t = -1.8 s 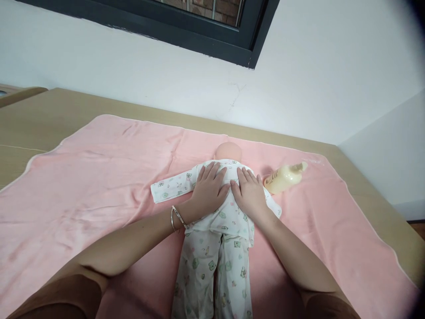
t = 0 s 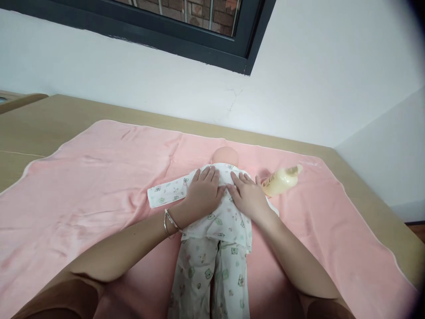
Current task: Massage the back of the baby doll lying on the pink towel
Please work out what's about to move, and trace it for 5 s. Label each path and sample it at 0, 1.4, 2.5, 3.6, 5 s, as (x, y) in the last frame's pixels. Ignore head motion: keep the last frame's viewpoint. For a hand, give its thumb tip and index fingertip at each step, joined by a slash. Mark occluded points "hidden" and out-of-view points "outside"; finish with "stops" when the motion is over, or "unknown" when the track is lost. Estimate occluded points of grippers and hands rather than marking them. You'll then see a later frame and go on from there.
left hand: (222, 187)/(219, 173) (222, 187)/(219, 171) (214, 180)/(221, 172) (279, 162)/(292, 171) (235, 186)/(270, 207)
right hand: (229, 185)/(230, 174) (230, 184)/(232, 170) (217, 200)/(217, 179) (309, 184)/(289, 181) (202, 268)/(201, 208)

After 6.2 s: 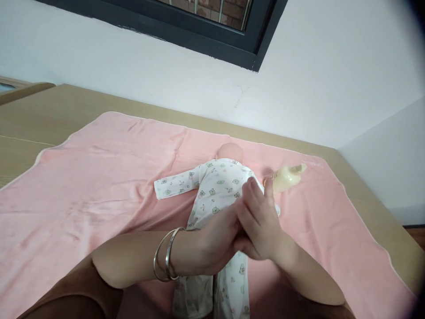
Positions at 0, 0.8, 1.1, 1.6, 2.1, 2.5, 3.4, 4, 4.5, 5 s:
right hand: (225, 252)/(228, 205) (221, 194)/(215, 179) (228, 182)/(234, 167) (225, 184)/(228, 168) (225, 183)/(228, 167) (229, 183)/(243, 173) (229, 180)/(237, 167) (234, 175)/(238, 165) (234, 176)/(238, 166) (233, 180)/(238, 168)

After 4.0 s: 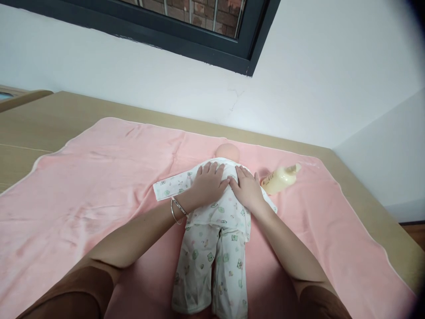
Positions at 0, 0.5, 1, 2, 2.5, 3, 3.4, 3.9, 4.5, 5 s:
left hand: (226, 179)/(222, 166) (224, 179)/(222, 166) (225, 179)/(221, 169) (223, 177)/(220, 163) (222, 175)/(220, 164) (220, 176)/(219, 163) (219, 176)/(219, 165) (221, 187)/(222, 178) (222, 191)/(224, 181) (219, 191)/(224, 178)
right hand: (231, 177)/(235, 167) (230, 178)/(234, 168) (230, 182)/(234, 170) (228, 177)/(233, 166) (228, 176)/(232, 164) (227, 177)/(232, 165) (228, 178)/(231, 166) (228, 188)/(227, 178) (226, 191)/(228, 176) (225, 194)/(226, 178)

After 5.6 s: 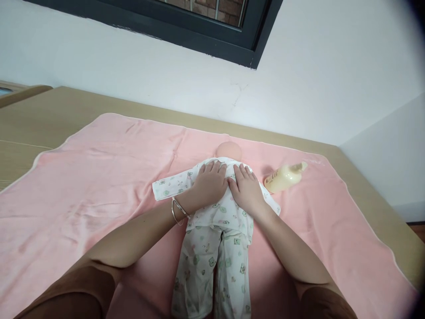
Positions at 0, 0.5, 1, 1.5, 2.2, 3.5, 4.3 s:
left hand: (225, 177)/(225, 165) (225, 177)/(226, 163) (225, 176)/(226, 164) (225, 177)/(227, 166) (227, 190)/(226, 173) (223, 187)/(225, 173) (226, 176)/(224, 164)

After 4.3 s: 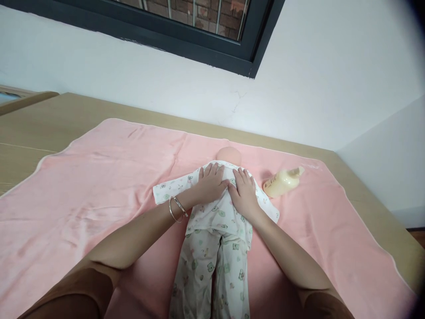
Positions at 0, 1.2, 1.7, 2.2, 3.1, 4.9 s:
left hand: (226, 180)/(223, 169) (221, 173)/(223, 166) (223, 189)/(227, 176) (293, 190)/(294, 195) (270, 198)/(286, 213) (297, 274)/(265, 258)
right hand: (230, 183)/(232, 171) (228, 183)/(226, 171) (239, 178)/(233, 168) (312, 181)/(297, 160) (296, 172)/(294, 157) (278, 262)/(260, 215)

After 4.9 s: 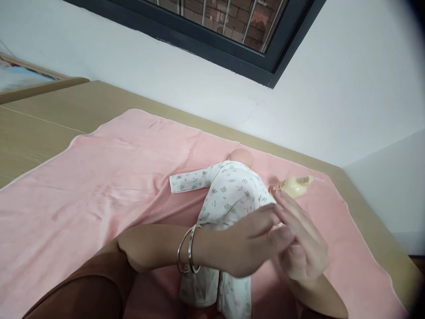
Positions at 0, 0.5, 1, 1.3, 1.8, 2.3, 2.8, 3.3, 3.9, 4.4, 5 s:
left hand: (325, 237)/(291, 234) (283, 230)/(312, 225) (255, 183)/(264, 168) (239, 154)/(248, 152) (229, 163)/(234, 167) (229, 167)/(233, 169) (230, 169)/(234, 169) (233, 172)/(237, 171) (236, 177)/(236, 171) (237, 185)/(237, 174) (237, 188)/(238, 176)
right hand: (294, 246)/(282, 205) (241, 249)/(260, 213) unknown

